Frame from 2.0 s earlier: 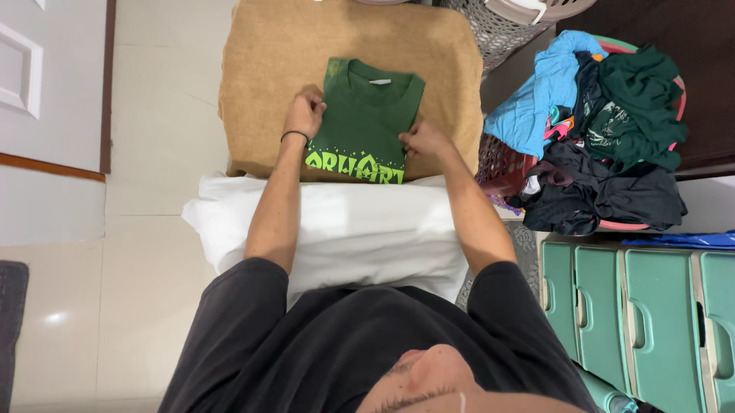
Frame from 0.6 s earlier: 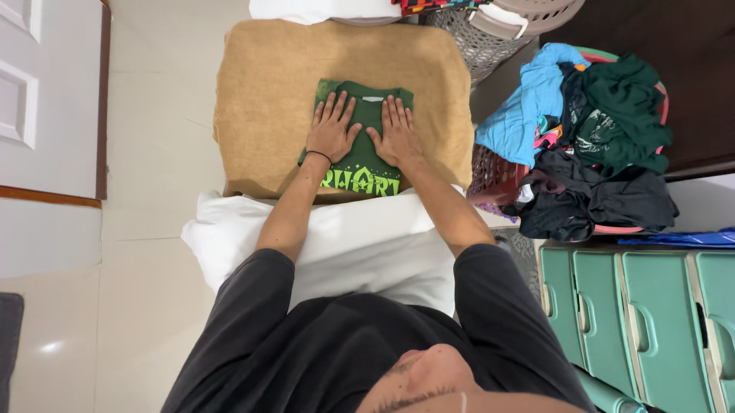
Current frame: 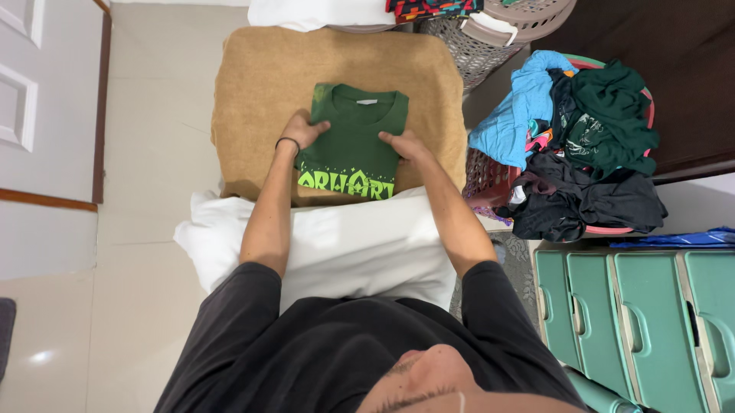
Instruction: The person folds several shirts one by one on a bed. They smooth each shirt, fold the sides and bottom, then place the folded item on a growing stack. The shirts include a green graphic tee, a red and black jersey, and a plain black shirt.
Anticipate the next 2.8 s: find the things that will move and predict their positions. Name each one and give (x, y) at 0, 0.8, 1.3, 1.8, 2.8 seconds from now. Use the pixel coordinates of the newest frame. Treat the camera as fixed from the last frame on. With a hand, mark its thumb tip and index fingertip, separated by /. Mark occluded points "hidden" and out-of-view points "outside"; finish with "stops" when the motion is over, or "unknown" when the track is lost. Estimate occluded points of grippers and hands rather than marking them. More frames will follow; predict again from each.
green graphic T-shirt: (354, 141) (417, 7) outside outside outside
left hand: (328, 124)/(312, 124) outside outside outside (522, 191)/(529, 172)
right hand: (381, 135)/(387, 140) outside unknown

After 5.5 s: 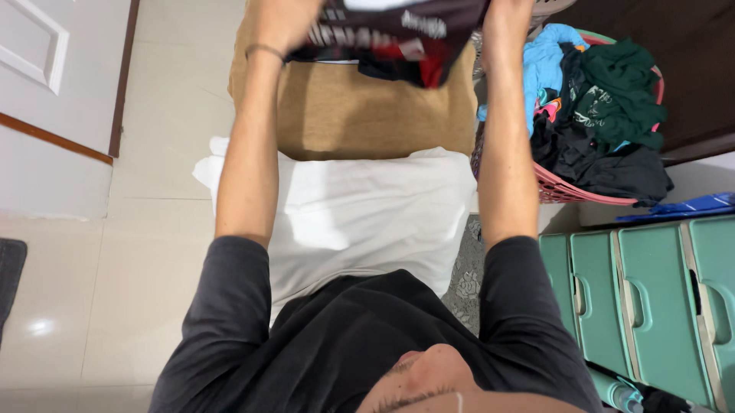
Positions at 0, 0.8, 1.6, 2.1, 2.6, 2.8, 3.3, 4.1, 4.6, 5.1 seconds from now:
red and black jersey: (385, 34) (338, 67) (347, 74) (345, 77) (333, 69) (342, 62) (341, 69) (321, 44) (341, 46) outside
left hand: (327, 11)/outside (342, 90)/(338, 77) (337, 98)/(332, 82) (336, 93)/(330, 76) (318, 106)/(313, 89) (334, 112)/(332, 94) (337, 119)/(334, 101) (304, 16)/outside unknown
right hand: outside (358, 81)/(357, 64) (400, 94)/(408, 92) (398, 104)/(403, 95) (466, 176)/(469, 175) (453, 210)/(454, 212) (448, 201)/(448, 205) (375, 99)/(379, 70) (438, 9)/(431, 7) outside

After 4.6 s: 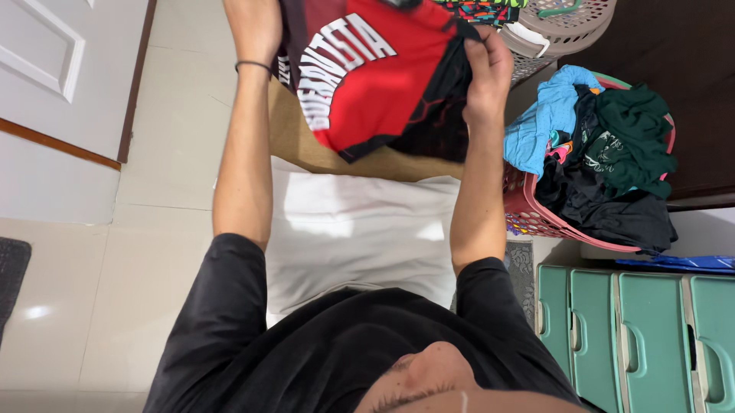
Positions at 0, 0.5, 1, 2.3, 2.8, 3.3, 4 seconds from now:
red and black jersey: (373, 75) (383, 32) (378, 111) (378, 114) (387, 50) (401, 40) (390, 45)
right hand: (470, 40)/(462, 37) (521, 7)/(520, 0) (452, 121)/(446, 110) (476, 101)/(474, 97) (575, 19)/(582, 5) outside outside

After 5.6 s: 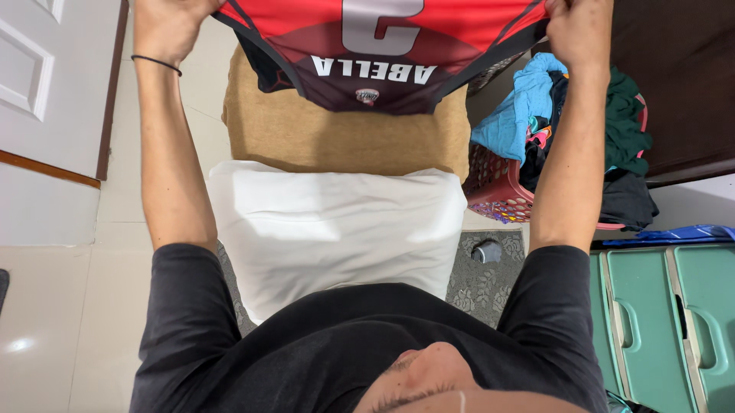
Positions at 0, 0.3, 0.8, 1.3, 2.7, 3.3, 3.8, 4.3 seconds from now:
red and black jersey: (373, 48) (369, 48) (368, 50) (370, 46) (351, 114) (354, 117) (356, 115) (355, 107)
left hand: (212, 3)/outside outside unknown
right hand: (559, 5)/(557, 5) outside (559, 0)/(566, 1) outside (457, 52)/(459, 49) (395, 80)/(413, 60) (414, 87)/(413, 86) (426, 165)/(432, 154)

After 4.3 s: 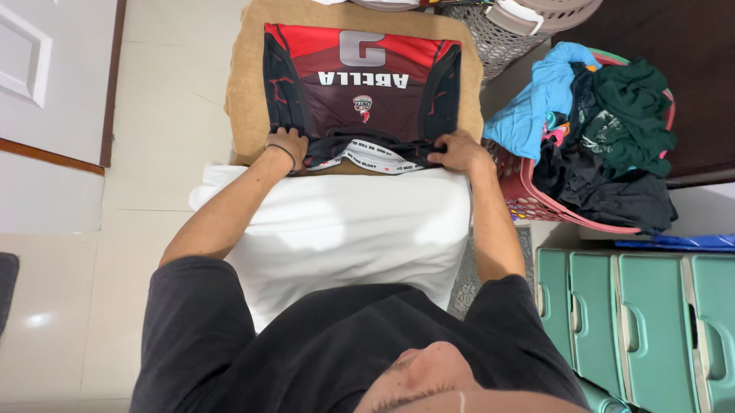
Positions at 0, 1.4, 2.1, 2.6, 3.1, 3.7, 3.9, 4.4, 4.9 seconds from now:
left hand: (300, 167)/(300, 145) (273, 25)/(266, 22) (267, 13)/outside (279, 150)/(271, 131) (314, 93)/(296, 91) (308, 81)/(300, 81) (306, 87)/(298, 84) (304, 125)/(299, 118) (298, 127)/(287, 129)
right hand: (433, 159)/(439, 148) (447, 50)/(455, 43) (454, 40)/(471, 27) (442, 161)/(446, 152) (414, 125)/(416, 99) (424, 112)/(423, 100) (424, 115)/(423, 103) (421, 146)/(421, 132) (421, 166)/(417, 152)

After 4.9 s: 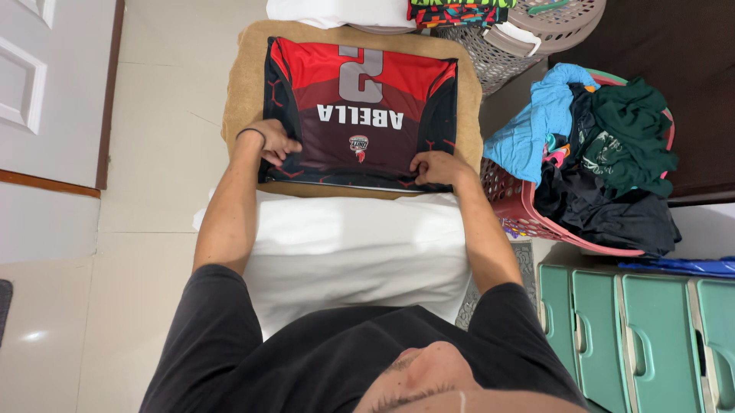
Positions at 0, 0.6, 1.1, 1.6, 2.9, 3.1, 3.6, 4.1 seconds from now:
red and black jersey: (358, 118) (358, 118) (356, 120) (358, 121) (358, 123) (357, 124) (358, 120) (354, 133)
left hand: (298, 148)/(287, 149) (302, 70)/(294, 44) (285, 67)/(269, 43) (274, 67)/(263, 39) (276, 58)/(269, 52) (272, 50)/(264, 50) (291, 44)/(281, 33) (362, 63)/(352, 49)
right hand: (418, 184)/(414, 171) (414, 78)/(431, 57) (425, 82)/(447, 64) (434, 84)/(458, 64) (444, 82)/(457, 72) (448, 78)/(458, 73) (445, 61)/(455, 55) (357, 87)/(362, 55)

